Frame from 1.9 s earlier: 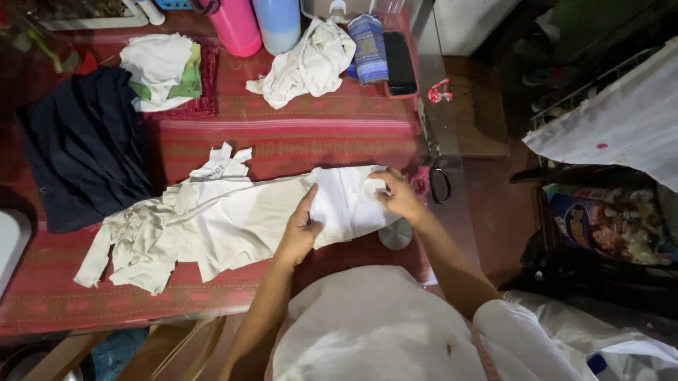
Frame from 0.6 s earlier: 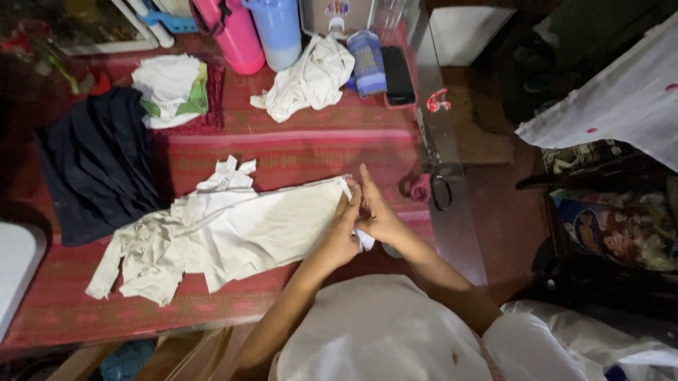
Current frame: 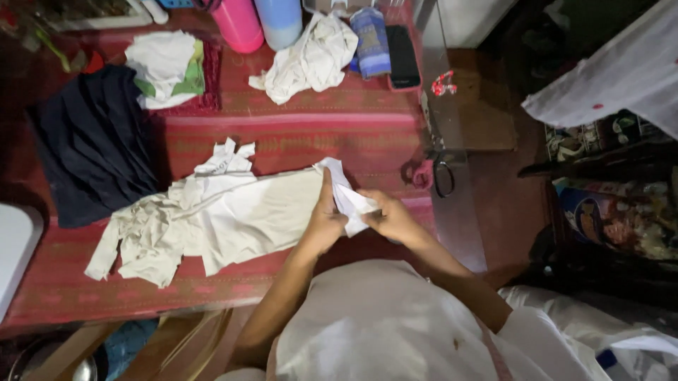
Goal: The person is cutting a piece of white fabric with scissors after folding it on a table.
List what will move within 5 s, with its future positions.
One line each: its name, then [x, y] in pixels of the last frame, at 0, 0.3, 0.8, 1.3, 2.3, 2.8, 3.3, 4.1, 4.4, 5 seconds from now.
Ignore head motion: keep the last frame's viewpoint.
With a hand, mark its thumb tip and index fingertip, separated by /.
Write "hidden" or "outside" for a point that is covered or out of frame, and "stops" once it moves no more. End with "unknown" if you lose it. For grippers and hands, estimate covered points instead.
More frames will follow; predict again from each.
long white fabric piece: [273, 215] [273, 216] [272, 215] [273, 215] [271, 215] [324, 159] [379, 93] [407, 101] [419, 82] [334, 33]
small white printed fabric scrap: [226, 161] [226, 161] [226, 161] [226, 161] [226, 161] [226, 161] [226, 161] [225, 173] [189, 163] [173, 195]
left hand: [345, 220]/[326, 170] [350, 220]/[322, 174] [351, 216]/[316, 175] [353, 218]/[320, 174] [349, 191]/[319, 173] [319, 67]/[321, 57] [334, 3]/outside [294, 158]/[263, 136] [232, 179]/[208, 159] [326, 123]/[312, 102]
right hand: [358, 217]/[355, 189] [364, 221]/[358, 214] [373, 212]/[367, 208] [366, 221]/[359, 215] [364, 217]/[359, 197] [390, 78]/[388, 65] [466, 4]/[396, 22] [544, 47]/[437, 9] [514, 52]/[451, 7] outside

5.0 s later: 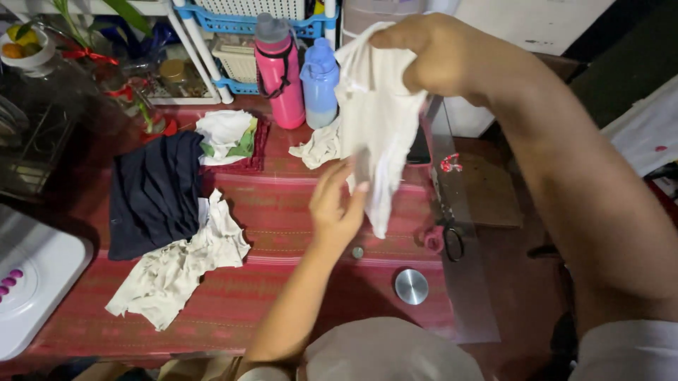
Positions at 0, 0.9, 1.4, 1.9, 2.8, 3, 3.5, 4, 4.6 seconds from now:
long white fabric piece: [376, 122] [353, 126] [349, 117] [347, 124] [354, 131] [354, 131] [343, 127] [330, 113] [319, 181]
left hand: [361, 182]/[352, 167] [335, 192]/[351, 189] [371, 181]/[363, 180] [372, 187]/[361, 178] [353, 189]/[358, 183] [362, 187]/[353, 189] [334, 201]/[353, 194] [346, 181]/[331, 180] [255, 214]/[264, 202]
right hand: [419, 82]/[375, 41] [398, 86]/[349, 43] [392, 90]/[343, 51] [392, 94]/[337, 50] [408, 96]/[351, 52] [401, 99]/[352, 53] [378, 86]/[346, 29] [360, 81]/[333, 9] [386, 116]/[359, 62]

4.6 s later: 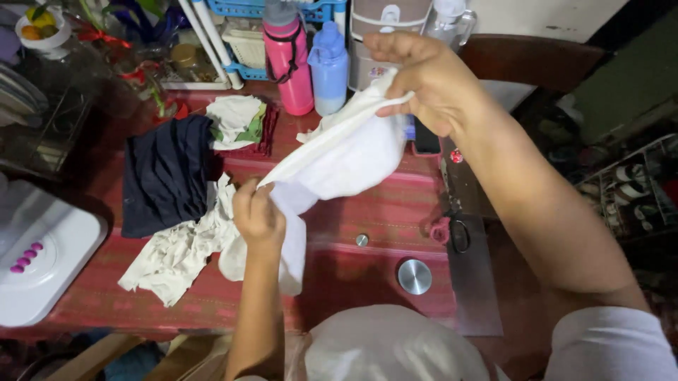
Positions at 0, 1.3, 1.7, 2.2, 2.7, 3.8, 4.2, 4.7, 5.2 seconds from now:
long white fabric piece: [323, 164] [329, 218] [322, 218] [330, 209] [335, 210] [327, 211] stops
left hand: [259, 195]/[268, 184] [310, 255]/[307, 247] [354, 235]/[351, 207] [350, 222]/[338, 196] [343, 216]/[332, 193] [385, 234]/[387, 214] [383, 233]/[378, 213] [381, 243]/[380, 218] [352, 249]/[349, 225]
right hand: [392, 97]/[366, 41] [408, 248]/[404, 236] [358, 230]/[363, 205] [373, 202]/[384, 179] [372, 209]/[380, 185] [388, 235]/[389, 212] [434, 235]/[436, 223] [411, 230]/[409, 226] [440, 233]/[454, 225]

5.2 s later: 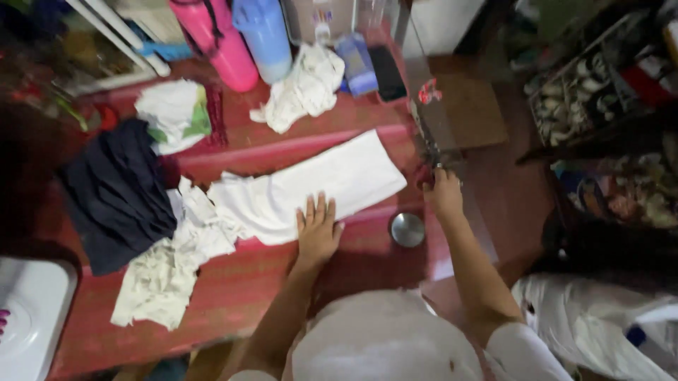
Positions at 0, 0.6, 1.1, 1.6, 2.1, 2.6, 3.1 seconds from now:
left hand: [343, 225]/[333, 201] [346, 224]/[336, 200] [321, 198]/[311, 178] [323, 202]/[307, 179] [326, 196]/[313, 176] [324, 195]/[309, 175] [350, 190]/[332, 167]
right hand: [424, 183]/[436, 171] [418, 187]/[427, 174] [331, 197]/[328, 173] [343, 185]/[341, 158] [425, 179]/[440, 173] [434, 196]/[444, 187] [431, 195]/[444, 188]

